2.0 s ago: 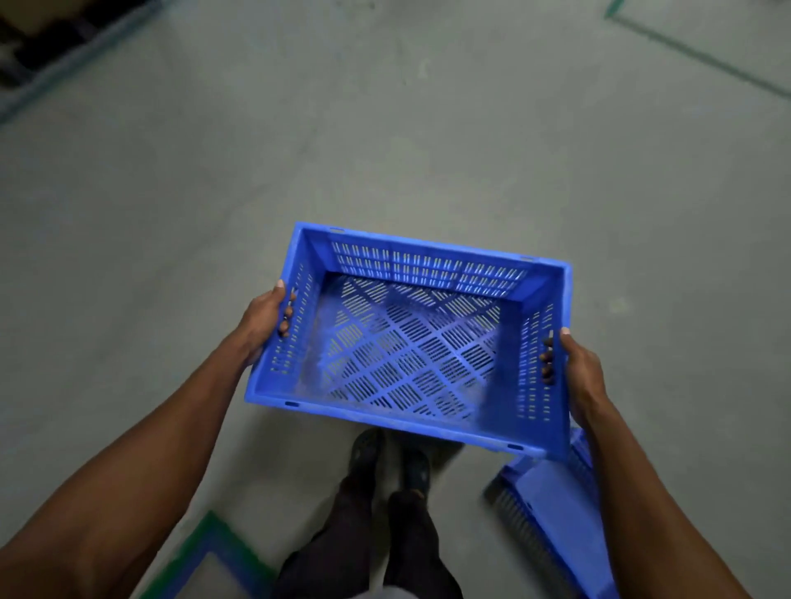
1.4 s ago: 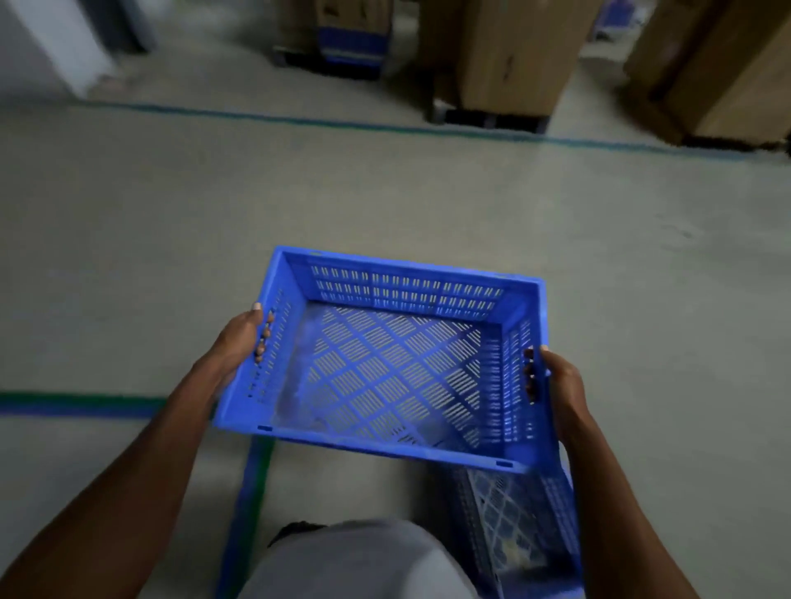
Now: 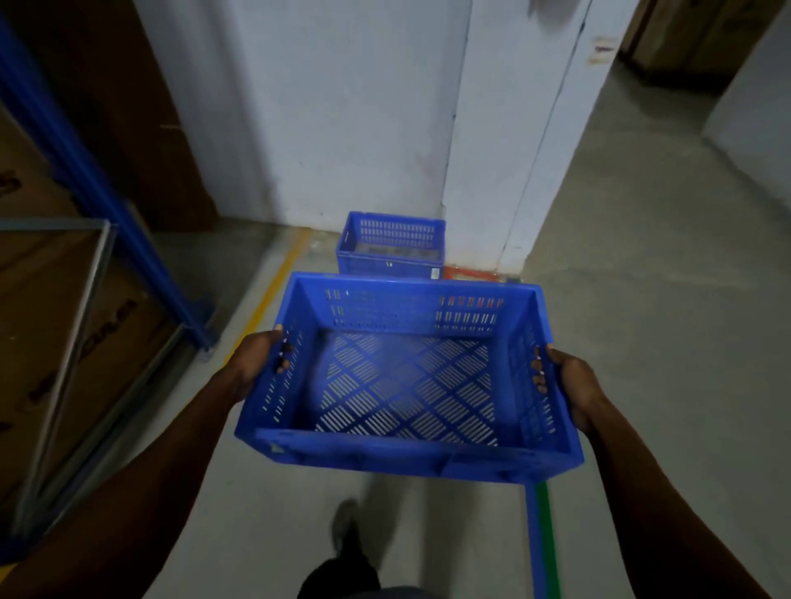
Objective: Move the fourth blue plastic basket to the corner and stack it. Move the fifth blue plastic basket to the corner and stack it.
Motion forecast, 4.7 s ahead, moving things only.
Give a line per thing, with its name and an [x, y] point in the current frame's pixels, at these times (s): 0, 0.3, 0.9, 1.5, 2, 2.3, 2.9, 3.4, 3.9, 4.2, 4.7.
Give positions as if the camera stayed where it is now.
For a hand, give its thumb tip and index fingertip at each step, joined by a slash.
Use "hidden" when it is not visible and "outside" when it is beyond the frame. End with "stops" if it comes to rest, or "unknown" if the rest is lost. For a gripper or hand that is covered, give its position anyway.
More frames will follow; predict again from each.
blue lattice-bottom plastic basket: [409, 377] [386, 280] [392, 197] [396, 202] [395, 206] [394, 207] [394, 206] [389, 176] [389, 176] [389, 176] hidden
left hand: [280, 330]/[289, 342] [288, 256]/[294, 265] [326, 187]/[328, 188] [342, 190]/[346, 190] [342, 193]/[347, 195] [342, 194]/[348, 194] [347, 190]/[344, 195] [364, 158]/[367, 162] [449, 192]/[452, 201] [476, 273]/[474, 285] [420, 581]/[403, 592]
right hand: [546, 350]/[533, 358] [495, 267]/[485, 274] [467, 195]/[462, 201] [454, 201]/[451, 205] [450, 203]/[447, 207] [449, 205]/[446, 209] [449, 206]/[446, 212] [454, 187]/[452, 189] [484, 245]/[480, 245] [458, 352]/[457, 346] outside

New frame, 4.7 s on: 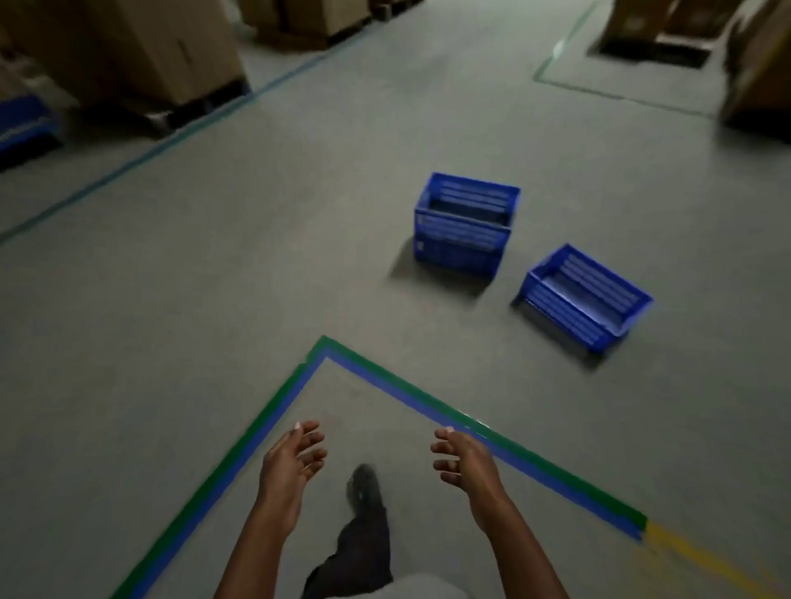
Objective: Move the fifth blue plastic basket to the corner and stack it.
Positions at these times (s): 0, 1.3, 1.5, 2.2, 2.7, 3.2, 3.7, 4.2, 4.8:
blue solid-bottom plastic basket: [585, 298] [585, 298] [585, 298] [587, 298] [595, 288] [653, 226] [751, 173] outside [710, 377]
left hand: [302, 427]/[321, 429] [586, 188]/[587, 198] [576, 203]/[576, 209] [558, 255]/[544, 256] [563, 242]/[561, 250] [611, 168]/[612, 177] [707, 97]/[703, 111] outside outside
right hand: [446, 435]/[434, 442] [678, 239]/[668, 245] [668, 253]/[661, 258] [635, 304]/[635, 321] [656, 303]/[649, 305] [750, 244]/[733, 245] outside outside [631, 412]/[624, 392]

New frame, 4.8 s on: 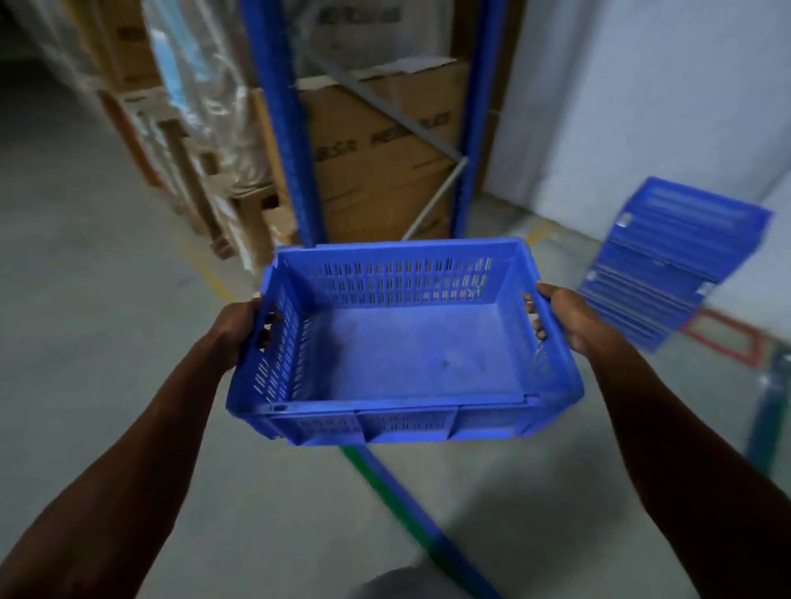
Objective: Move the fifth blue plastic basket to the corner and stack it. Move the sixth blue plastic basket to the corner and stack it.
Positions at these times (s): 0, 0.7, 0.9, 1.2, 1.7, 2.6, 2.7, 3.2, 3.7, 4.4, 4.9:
blue solid-bottom plastic basket: [403, 342] [639, 299] [666, 269] [705, 236] [721, 186] [709, 203] [709, 205] [707, 208] [706, 211] [700, 223] [700, 223]
left hand: [261, 297]/[275, 313] [562, 210]/[565, 226] [607, 178]/[608, 194] [650, 150]/[648, 166] [670, 115]/[673, 123] [668, 141]/[669, 148] [668, 142]/[670, 149] [667, 144]/[668, 152] [669, 142]/[664, 151] [758, 141]/[760, 146] outside/[788, 252]
right hand: [538, 285]/[527, 302] outside outside outside outside outside outside outside outside outside [762, 294]/[759, 296]

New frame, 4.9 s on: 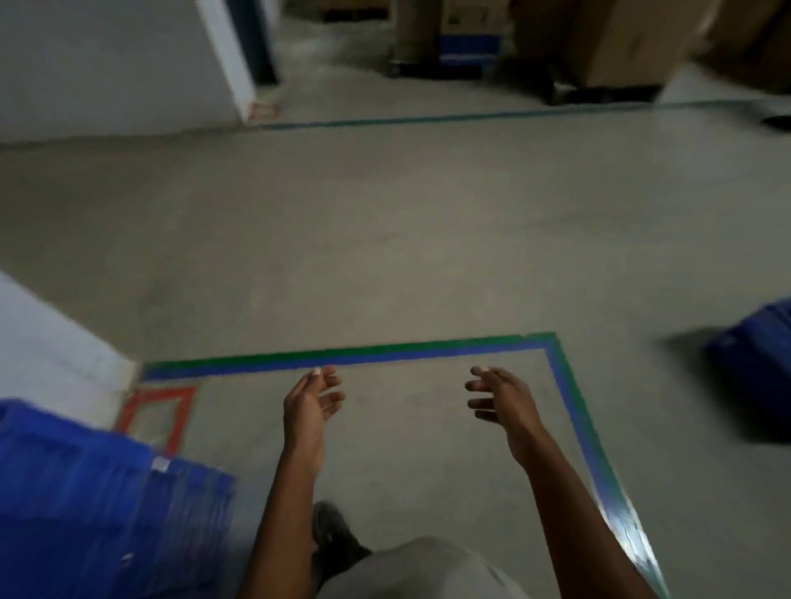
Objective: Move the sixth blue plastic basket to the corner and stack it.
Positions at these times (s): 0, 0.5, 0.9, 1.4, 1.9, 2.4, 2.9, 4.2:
dirty blue lattice-bottom plastic basket: [764, 346] [764, 346] [764, 346] [764, 346] [764, 346] [764, 346] outside outside
left hand: [321, 373]/[338, 373] [623, 332]/[633, 344] [770, 267]/[779, 280] outside outside outside outside outside
right hand: [482, 373]/[470, 376] [787, 434]/[767, 426] outside outside outside outside outside outside

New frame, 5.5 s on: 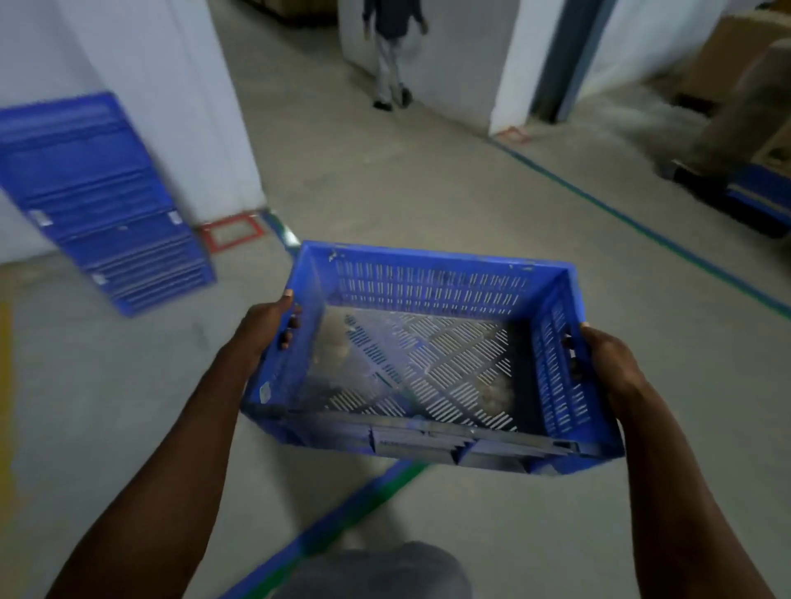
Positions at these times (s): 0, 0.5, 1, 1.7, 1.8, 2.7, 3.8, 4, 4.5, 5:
dirty blue lattice-bottom plastic basket: [430, 358] [219, 267] [116, 184] [29, 104] [26, 95] [20, 69] [24, 75] [19, 74] [18, 73] [13, 66]
left hand: [291, 291]/[304, 314] [51, 241]/[75, 263] outside outside outside outside outside outside outside outside
right hand: [579, 328]/[563, 342] [324, 205]/[318, 225] [196, 122]/[193, 135] [103, 61]/[102, 73] [97, 51]/[97, 64] [83, 36]/[84, 46] [86, 44]/[90, 56] [80, 41]/[83, 52] [82, 44]/[86, 56] [75, 39]/[89, 52]

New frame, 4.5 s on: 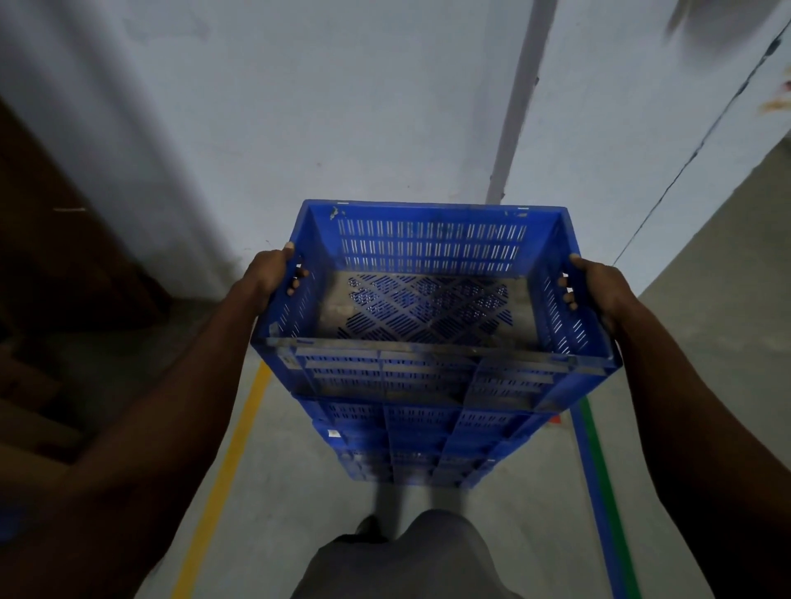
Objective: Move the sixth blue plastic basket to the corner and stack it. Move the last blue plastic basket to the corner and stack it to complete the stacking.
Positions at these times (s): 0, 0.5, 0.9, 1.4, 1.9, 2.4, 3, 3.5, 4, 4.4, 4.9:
left hand: [289, 244]/[302, 265] [304, 237]/[285, 237] [418, 251]/[427, 254] [634, 509]/[643, 525] unknown
right hand: [575, 258]/[562, 274] [575, 257]/[573, 269] [641, 299]/[634, 292] outside unknown

